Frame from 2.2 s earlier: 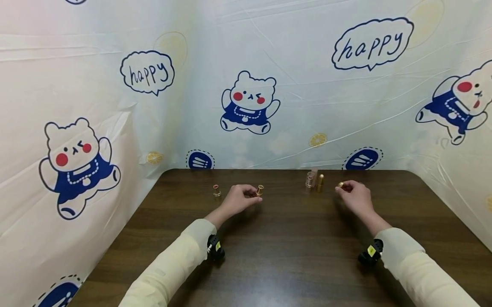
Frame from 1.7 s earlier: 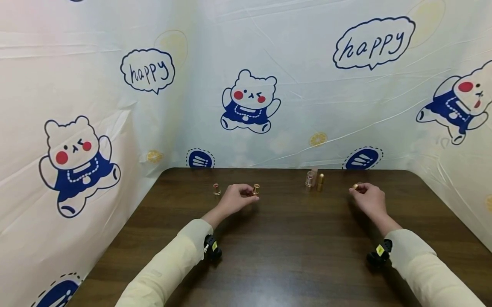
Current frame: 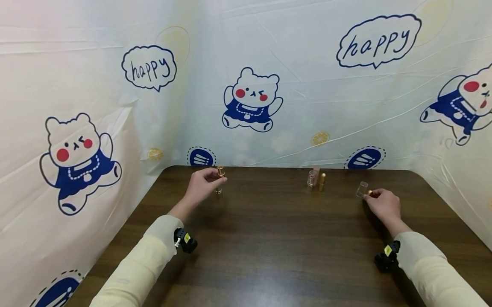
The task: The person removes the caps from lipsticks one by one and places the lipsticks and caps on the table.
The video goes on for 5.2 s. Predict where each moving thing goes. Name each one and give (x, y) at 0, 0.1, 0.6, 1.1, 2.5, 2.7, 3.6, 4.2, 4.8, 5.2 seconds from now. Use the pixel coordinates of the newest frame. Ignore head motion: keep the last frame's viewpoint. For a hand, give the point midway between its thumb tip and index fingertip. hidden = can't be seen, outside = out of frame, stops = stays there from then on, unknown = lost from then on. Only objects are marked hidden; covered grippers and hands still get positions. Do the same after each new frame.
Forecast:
gold lipstick base: (221, 172) (219, 172) (209, 171) (204, 175) (207, 184) (207, 186) (206, 190) stops
left hand: (217, 178) (214, 178) (204, 178) (199, 181) (201, 190) (201, 192) (199, 196) stops
right hand: (362, 197) (362, 197) (363, 198) (362, 199) (364, 180) (362, 178) (335, 174) (326, 174) (321, 176) (318, 177)

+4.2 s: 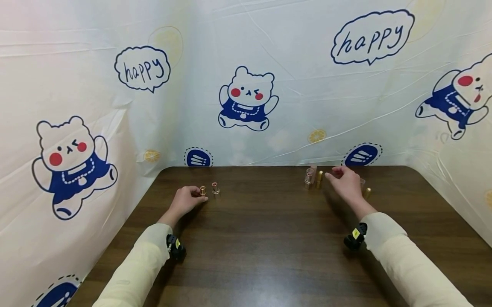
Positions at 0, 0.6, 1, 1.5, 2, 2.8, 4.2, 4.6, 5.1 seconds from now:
gold lipstick base: (318, 183) (318, 183) (318, 183) (318, 183) (319, 183) (325, 184) (318, 182) (309, 184) (300, 190)
gold lipstick cap: (321, 175) (321, 175) (321, 175) (321, 174) (321, 174) (329, 175) (322, 174) (313, 175) (303, 179)
left hand: (197, 198) (196, 198) (196, 199) (196, 199) (196, 199) (196, 196) (207, 181) (218, 178) (236, 180)
right hand: (323, 172) (318, 174) (316, 175) (313, 176) (314, 176) (321, 175) (313, 175) (304, 178) (294, 182)

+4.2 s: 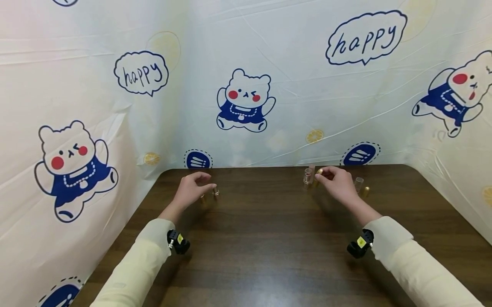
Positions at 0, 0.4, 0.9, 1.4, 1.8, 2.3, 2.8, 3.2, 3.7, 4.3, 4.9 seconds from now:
gold lipstick base: (316, 182) (307, 184) (298, 189) (285, 193) (281, 195) (280, 196) (280, 197) stops
gold lipstick cap: (320, 173) (311, 174) (301, 179) (289, 181) (286, 183) (283, 186) (284, 188) (283, 190) stops
left hand: (206, 182) (217, 180) (235, 181) (256, 188) (267, 195) (273, 199) (275, 201) (275, 202) (275, 204) stops
right hand: (311, 175) (301, 177) (292, 182) (280, 185) (276, 186) (275, 189) (274, 191) (274, 192) stops

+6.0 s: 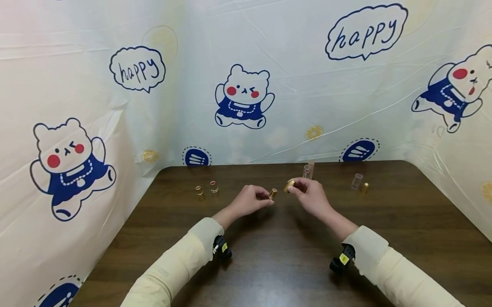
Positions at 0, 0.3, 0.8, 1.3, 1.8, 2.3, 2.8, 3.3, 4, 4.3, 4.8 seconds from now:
gold lipstick base: (272, 195) (271, 194) (265, 192) (259, 189) (253, 187) (247, 186) (241, 188) (237, 190) (231, 193) (230, 194) (225, 195)
gold lipstick cap: (291, 185) (292, 185) (295, 185) (301, 183) (314, 179) (326, 179) (333, 177) (337, 178) (342, 181) stops
left hand: (266, 202) (264, 200) (258, 199) (253, 196) (246, 193) (240, 193) (235, 195) (230, 196) (226, 198) (224, 200) (220, 201)
right hand: (282, 187) (283, 187) (286, 187) (292, 185) (306, 181) (317, 181) (325, 179) (330, 180) (335, 183) stops

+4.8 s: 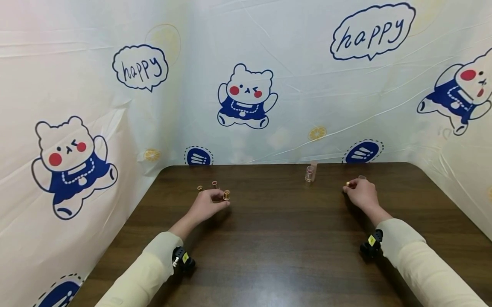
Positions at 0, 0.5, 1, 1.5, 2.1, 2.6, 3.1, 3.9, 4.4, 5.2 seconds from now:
gold lipstick base: (227, 195) (221, 196) (218, 197) (216, 195) (214, 195) stops
left hand: (221, 202) (216, 202) (211, 203) (209, 201) (208, 200) stops
right hand: (340, 188) (339, 188) (340, 188) (340, 190) (340, 189) (340, 189) (340, 189) (341, 188) (343, 184) (326, 171)

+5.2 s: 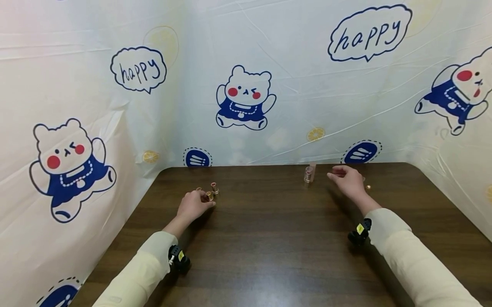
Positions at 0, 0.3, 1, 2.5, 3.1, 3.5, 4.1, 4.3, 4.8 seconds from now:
pale pink lipstick tube: (312, 172) (312, 172) (312, 172) (314, 174) (323, 174) (325, 175) (317, 178) (313, 180) (302, 185)
left hand: (204, 202) (204, 203) (203, 203) (201, 206) (204, 207) (208, 209) (219, 209) (226, 207) (244, 204)
right hand: (325, 171) (319, 170) (311, 169) (310, 168) (318, 168) (320, 169) (313, 172) (308, 174) (298, 180)

